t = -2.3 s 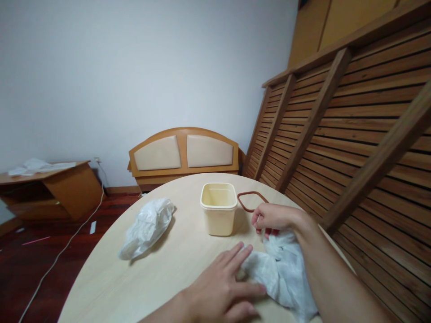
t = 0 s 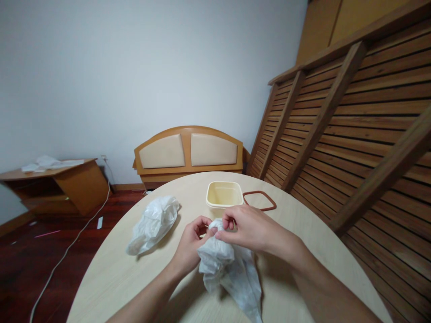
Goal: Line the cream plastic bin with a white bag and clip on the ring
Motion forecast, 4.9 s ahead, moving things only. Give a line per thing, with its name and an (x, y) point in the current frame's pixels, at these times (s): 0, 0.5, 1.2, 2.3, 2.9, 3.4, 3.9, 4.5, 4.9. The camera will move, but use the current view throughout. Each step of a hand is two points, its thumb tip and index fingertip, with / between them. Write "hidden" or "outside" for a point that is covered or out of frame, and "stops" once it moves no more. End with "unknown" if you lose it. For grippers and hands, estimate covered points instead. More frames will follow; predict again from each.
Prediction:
white plastic bag with paper scraps: (231, 268) (233, 272) (227, 270) (222, 257) (218, 268) (216, 266) (214, 265) (213, 266) (216, 267)
left hand: (221, 227)/(213, 231) (221, 229)/(217, 234) (218, 228)/(217, 229) (195, 213)/(194, 214) (211, 222)/(210, 223) (208, 216)/(207, 226) (205, 218)/(203, 228) (202, 218)/(200, 227) (203, 220)/(200, 230)
right hand: (219, 234)/(227, 231) (230, 238)/(228, 242) (216, 230)/(217, 232) (216, 226)/(219, 226) (213, 226)/(211, 225) (213, 226)/(215, 227) (211, 224)/(210, 224) (210, 234)/(214, 224) (209, 231)/(215, 231)

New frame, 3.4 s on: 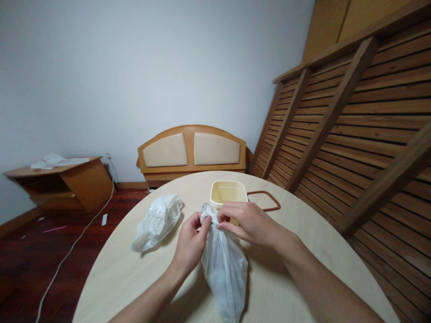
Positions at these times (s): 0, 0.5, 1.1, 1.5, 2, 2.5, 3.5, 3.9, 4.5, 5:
white plastic bag with paper scraps: (224, 265) (222, 264) (221, 265) (224, 266) (226, 264) (227, 257) (225, 258) (223, 265) (212, 267) (219, 256)
left hand: (214, 215)/(212, 224) (211, 217)/(209, 226) (207, 217)/(205, 226) (208, 219)/(206, 229) (208, 222)/(205, 229) (209, 215)/(204, 226) (208, 218)/(207, 218) (201, 219)/(203, 224) (206, 223)/(201, 213) (197, 214)/(202, 206)
right hand: (219, 225)/(221, 226) (216, 222)/(216, 223) (217, 233)/(220, 223) (215, 229)/(221, 230) (217, 231)/(221, 224) (216, 220)/(221, 221) (231, 221)/(226, 211) (239, 228)/(237, 219) (217, 219)/(210, 222) (216, 214)/(212, 213)

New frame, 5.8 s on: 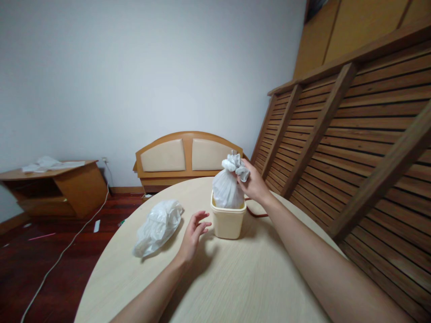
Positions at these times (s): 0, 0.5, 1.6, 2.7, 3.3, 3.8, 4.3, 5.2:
cream plastic bin: (228, 220) (228, 220) (239, 253) (243, 257) (267, 282) stops
white plastic bag with paper scraps: (229, 186) (229, 193) (232, 223) (242, 229) (254, 241) (270, 209) (283, 213) (377, 232)
left hand: (206, 219)/(206, 213) (218, 230)/(209, 210) (243, 266)/(210, 212) (240, 274)/(220, 220) (241, 233)/(224, 202) (226, 200)/(221, 204) (228, 174)/(224, 181) (281, 157)/(266, 152)
right hand: (230, 174)/(230, 165) (226, 188)/(226, 185) (235, 194)/(242, 180) (238, 218)/(235, 199) (236, 226)/(234, 209) (268, 186)/(258, 181) (314, 165)/(311, 173) (417, 139)/(357, 204)

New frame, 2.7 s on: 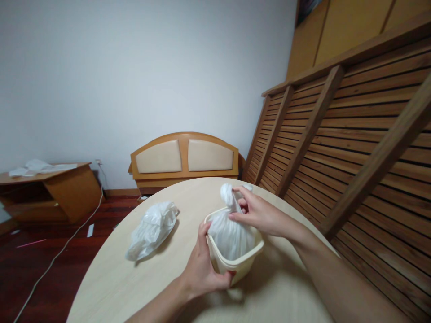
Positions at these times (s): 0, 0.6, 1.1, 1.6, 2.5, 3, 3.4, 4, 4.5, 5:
cream plastic bin: (234, 256) (257, 280) stops
white plastic bag with paper scraps: (232, 229) (243, 240) (257, 208) (267, 212) (344, 227) (288, 207) (270, 211) (269, 235) (272, 246) (264, 269)
left hand: (231, 273)/(212, 220) (229, 233)/(214, 202) (215, 200)/(211, 205) (215, 174)/(213, 182) (263, 157)/(249, 153) (269, 164)/(253, 164) (226, 180)/(215, 178) (228, 212)/(234, 216) (258, 263)/(283, 274) outside
right hand: (228, 218)/(226, 199) (227, 225)/(225, 209) (255, 185)/(247, 181) (295, 165)/(294, 172) (372, 140)/(331, 201) (285, 139)/(274, 152) unknown

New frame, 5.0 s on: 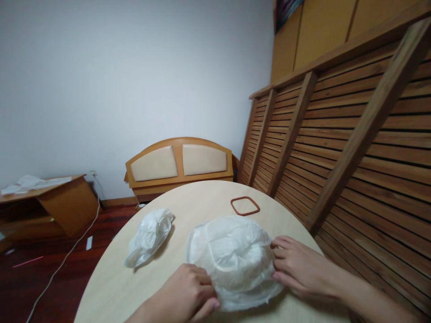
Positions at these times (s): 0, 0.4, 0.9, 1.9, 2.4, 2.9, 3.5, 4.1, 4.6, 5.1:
cream plastic bin: (235, 267) (235, 267) (235, 267) (233, 268) (231, 274) (230, 272) (226, 262) (229, 267) (226, 262) (219, 232)
white plastic bag with paper scraps: (234, 260) (235, 258) (231, 251) (232, 264) (231, 267) (230, 264) (226, 257) (229, 263) (226, 256) (221, 242)
left hand: (218, 300)/(212, 310) (198, 230)/(202, 226) (198, 237)/(199, 242) (205, 218)/(210, 234) (208, 220)/(212, 234) (214, 245)/(216, 244) (200, 227)/(208, 219) (211, 241)/(211, 240) unknown
right hand: (273, 273)/(279, 278) (261, 228)/(255, 232) (226, 200)/(224, 203) (258, 229)/(254, 246) (237, 238)/(233, 238) (229, 226)/(228, 232) (228, 220)/(223, 227) (231, 239)/(229, 239) (260, 282)/(245, 221) (230, 261)/(225, 218)

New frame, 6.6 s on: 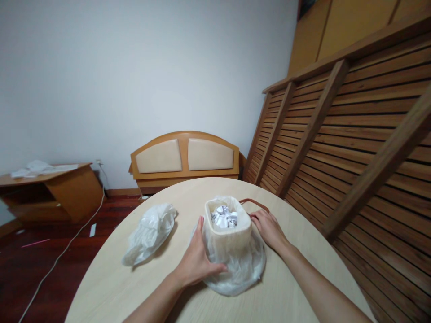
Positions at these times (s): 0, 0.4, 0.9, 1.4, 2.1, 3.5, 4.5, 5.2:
brown square bin ring: (254, 208) (239, 187) (232, 193) (233, 213) (232, 212) (235, 206) (231, 212) (234, 212)
left hand: (223, 262)/(201, 216) (200, 215)/(203, 200) (212, 200)/(230, 207) (204, 207)/(210, 194) (210, 202)/(216, 197) (224, 224)/(232, 224) (213, 203)/(219, 199) (214, 205)/(219, 200)
right hand: (253, 216)/(249, 216) (246, 204)/(241, 201) (236, 209)/(232, 207) (221, 234)/(220, 230) (219, 235)/(213, 224) (250, 224)/(247, 217) (217, 228)/(212, 224) (224, 232)/(218, 227)

